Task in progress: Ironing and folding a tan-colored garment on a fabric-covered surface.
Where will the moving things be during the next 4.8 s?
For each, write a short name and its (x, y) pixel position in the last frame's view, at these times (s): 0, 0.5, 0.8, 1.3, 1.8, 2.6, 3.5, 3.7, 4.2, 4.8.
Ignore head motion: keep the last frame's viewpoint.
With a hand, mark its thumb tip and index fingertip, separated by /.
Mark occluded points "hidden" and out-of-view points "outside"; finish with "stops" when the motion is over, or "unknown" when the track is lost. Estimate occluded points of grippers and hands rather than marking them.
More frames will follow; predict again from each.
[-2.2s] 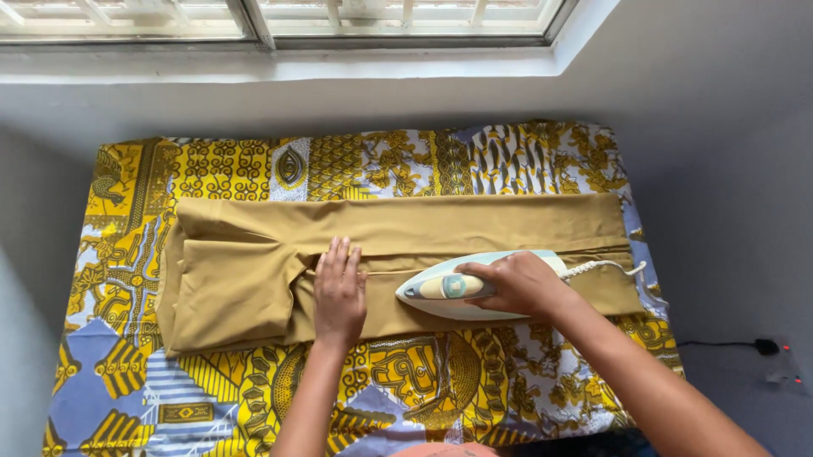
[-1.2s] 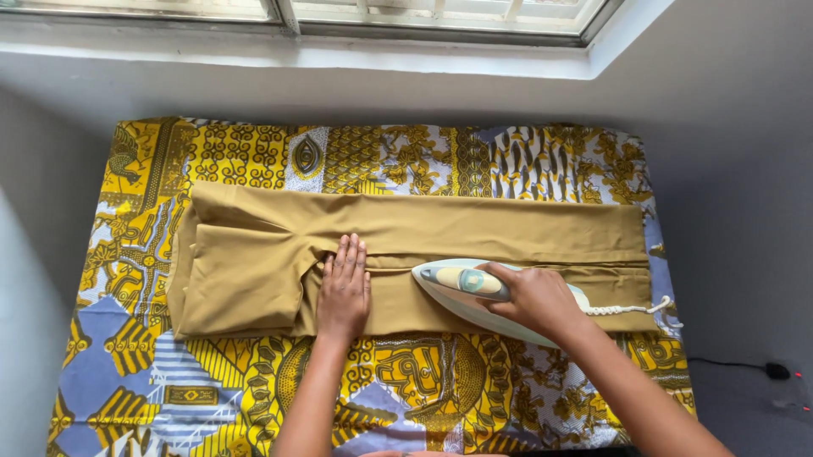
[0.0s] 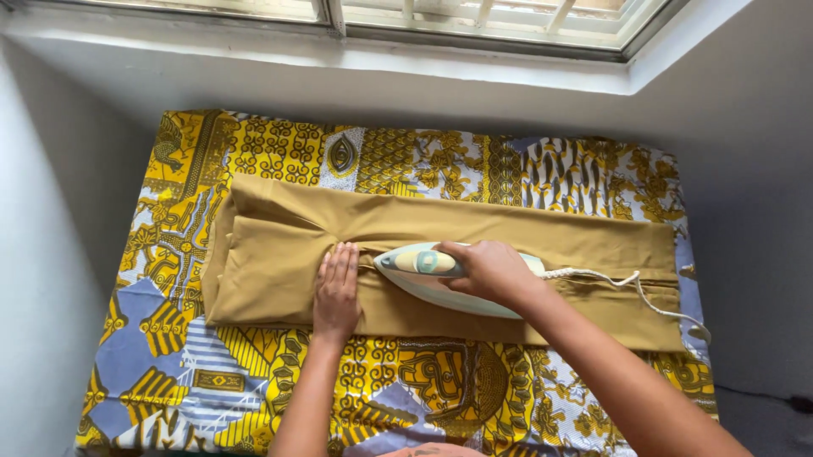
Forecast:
white and light blue iron: (457, 277) (463, 280) (512, 305) (557, 276) (514, 268) (537, 304) (759, 308) (762, 273) (689, 249) (692, 240)
left hand: (349, 283)/(353, 245) (348, 284)/(353, 246) (349, 285)/(356, 246) (418, 265)/(416, 232) (431, 284)/(422, 251) (422, 280)/(422, 246) (602, 282)/(607, 276) (594, 272)/(597, 266) (529, 251)/(518, 224) (528, 252)/(517, 218)
right hand: (442, 281)/(437, 247) (441, 285)/(445, 251) (494, 306)/(494, 268) (549, 257)/(576, 222) (506, 251)/(527, 221) (528, 281)/(555, 249) (720, 325)/(740, 288) (728, 271)/(741, 243) (663, 223)/(660, 248) (665, 214)/(663, 230)

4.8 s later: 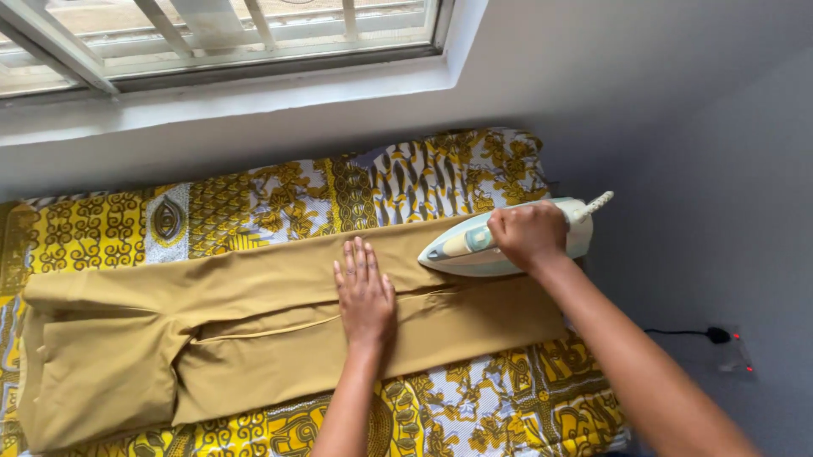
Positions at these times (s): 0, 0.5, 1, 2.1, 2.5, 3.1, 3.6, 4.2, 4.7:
white and light blue iron: (506, 241) (571, 199) (551, 116) (543, 125) stops
tan trousers: (295, 320) (295, 320) (295, 320) (295, 320) (298, 320) (298, 323) (276, 335) (255, 330) (256, 334)
left hand: (386, 276)/(367, 244) (432, 245)/(425, 230) (522, 212)/(521, 206) (489, 259)/(490, 259) (497, 283)/(500, 279) (483, 296)/(484, 288) (437, 296)/(448, 293) (395, 315)/(386, 293) (373, 319)/(363, 296)
right hand: (498, 210)/(506, 225) (587, 171)/(585, 198) (588, 155)/(571, 151) (585, 178)/(575, 172) (551, 265)/(548, 259) (543, 259)/(555, 271) (476, 277)/(485, 271) (447, 280)/(444, 274) (462, 303)/(467, 282)

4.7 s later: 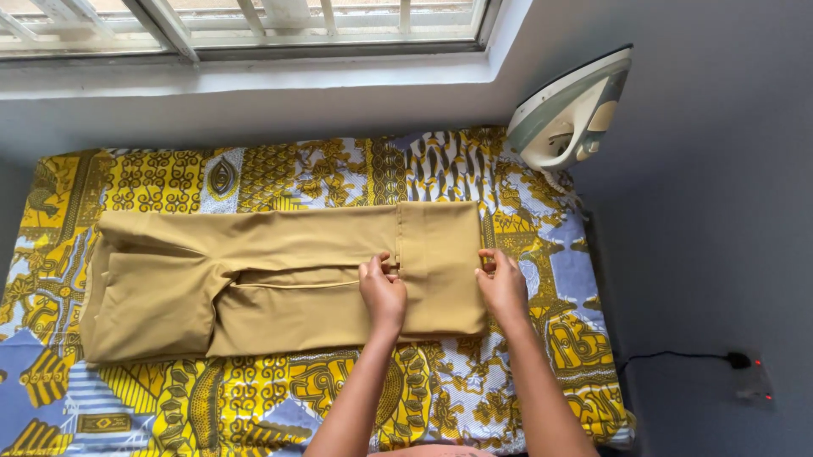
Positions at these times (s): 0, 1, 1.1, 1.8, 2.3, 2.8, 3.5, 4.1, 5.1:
white and light blue iron: (569, 113) (569, 113) (569, 113) (569, 113) (577, 97) (543, 235) (547, 267) (427, 249) (425, 264)
left hand: (395, 276)/(388, 255) (452, 318)/(439, 278) (450, 320)/(438, 278) (491, 249)/(470, 210) (499, 233)/(482, 204) (474, 246)/(457, 215) (430, 261)/(412, 232) (373, 262)/(379, 244) (367, 270)/(381, 248)
right hand: (478, 270)/(484, 253) (480, 335)/(483, 317) (481, 334)/(483, 322) (559, 184)/(598, 162) (577, 133)/(592, 123) (530, 212)/(558, 182) (529, 240)/(549, 215) (417, 218)/(436, 190) (411, 229)/(436, 207)

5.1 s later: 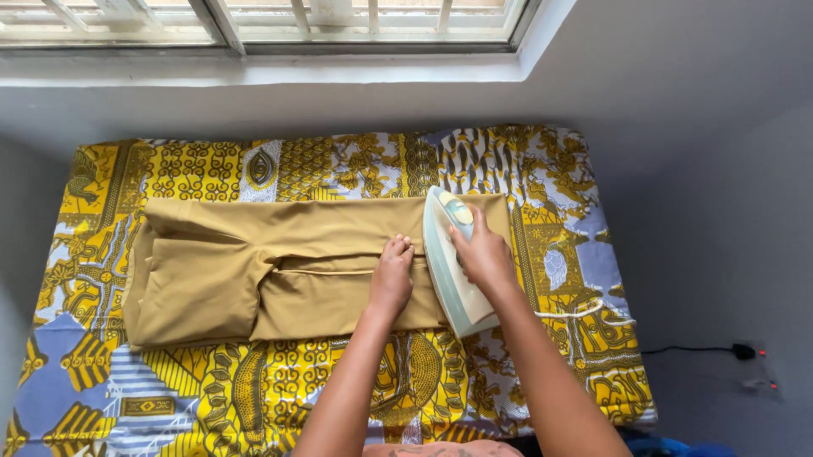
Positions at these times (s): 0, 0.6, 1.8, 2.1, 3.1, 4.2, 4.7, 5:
white and light blue iron: (462, 260) (502, 292) (518, 313) (545, 293) (589, 259) stops
tan trousers: (320, 269) (320, 269) (320, 269) (320, 269) (320, 269) (287, 269) stops
left hand: (398, 267)/(411, 246) (432, 272)/(437, 247) (434, 285)/(444, 252) (436, 283)/(445, 253) (492, 303)/(464, 250) (376, 271)/(406, 258) (335, 277)/(347, 275) (343, 295)/(345, 278)
right hand: (451, 227)/(471, 206) (493, 265)/(511, 240) (518, 292)/(538, 265) (549, 265)/(568, 244) (511, 263)/(517, 240) (395, 245)/(410, 214) (341, 264)/(349, 235) (368, 252)/(376, 239)

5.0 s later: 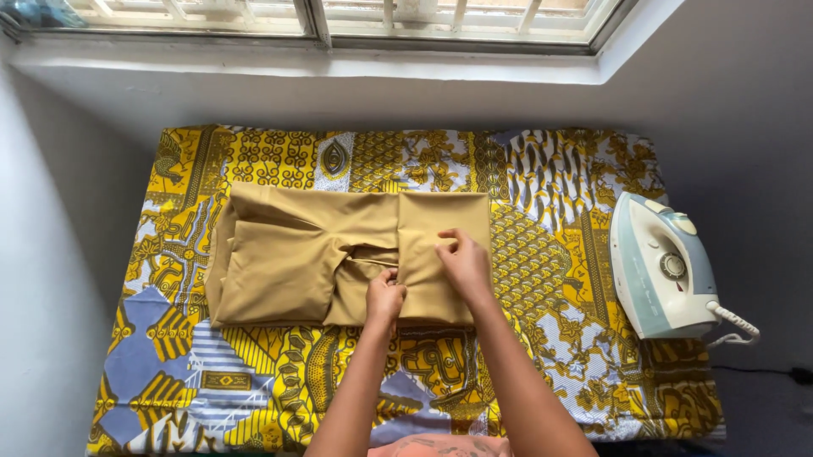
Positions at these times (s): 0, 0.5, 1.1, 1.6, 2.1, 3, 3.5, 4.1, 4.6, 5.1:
tan trousers: (349, 256) (349, 258) (356, 259) (460, 262) (464, 261) (455, 264) (459, 265) (462, 264) (462, 264) (454, 260)
left hand: (405, 288)/(406, 272) (408, 286)/(394, 270) (416, 288)/(401, 270) (521, 302)/(509, 279) (516, 278)/(501, 267) (495, 273)/(487, 252) (492, 298)/(486, 265) (532, 253)/(522, 219) (538, 253)/(517, 219) (544, 218)/(542, 195)
right hand: (438, 247)/(444, 234) (475, 260)/(491, 261) (477, 261)/(480, 256) (586, 275)/(606, 264) (568, 282)/(592, 254) (551, 284)/(567, 263) (543, 291)/(561, 260) (543, 235)/(555, 208) (620, 227)/(631, 212) (622, 222)/(624, 205)

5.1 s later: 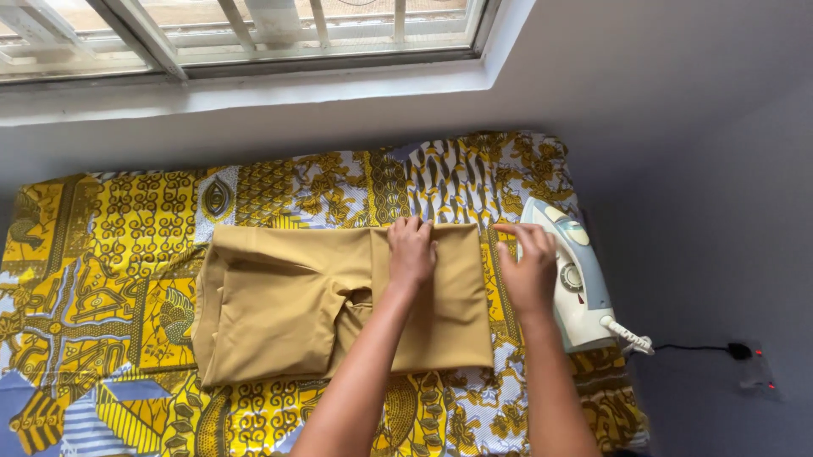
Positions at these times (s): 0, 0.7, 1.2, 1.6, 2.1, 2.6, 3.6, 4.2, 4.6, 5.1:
white and light blue iron: (565, 278) (565, 278) (565, 278) (569, 276) (565, 301) (484, 297) (490, 280) (442, 303) (405, 274) (433, 338)
left hand: (435, 243)/(430, 220) (427, 229)/(421, 229) (417, 235)/(407, 221) (458, 256)/(452, 241) (420, 290)/(414, 279) (393, 300)/(390, 273) (379, 266)/(383, 239) (353, 243)/(348, 222) (322, 257)/(316, 241) (319, 278)/(313, 263)
right hand: (499, 246)/(498, 228) (453, 228)/(460, 226) (469, 229)/(476, 217) (575, 246)/(590, 230) (568, 282)/(578, 275) (475, 271)/(496, 274) (488, 252)/(516, 259) (436, 284)/(466, 272) (389, 252)/(417, 248) (423, 337)/(448, 317)

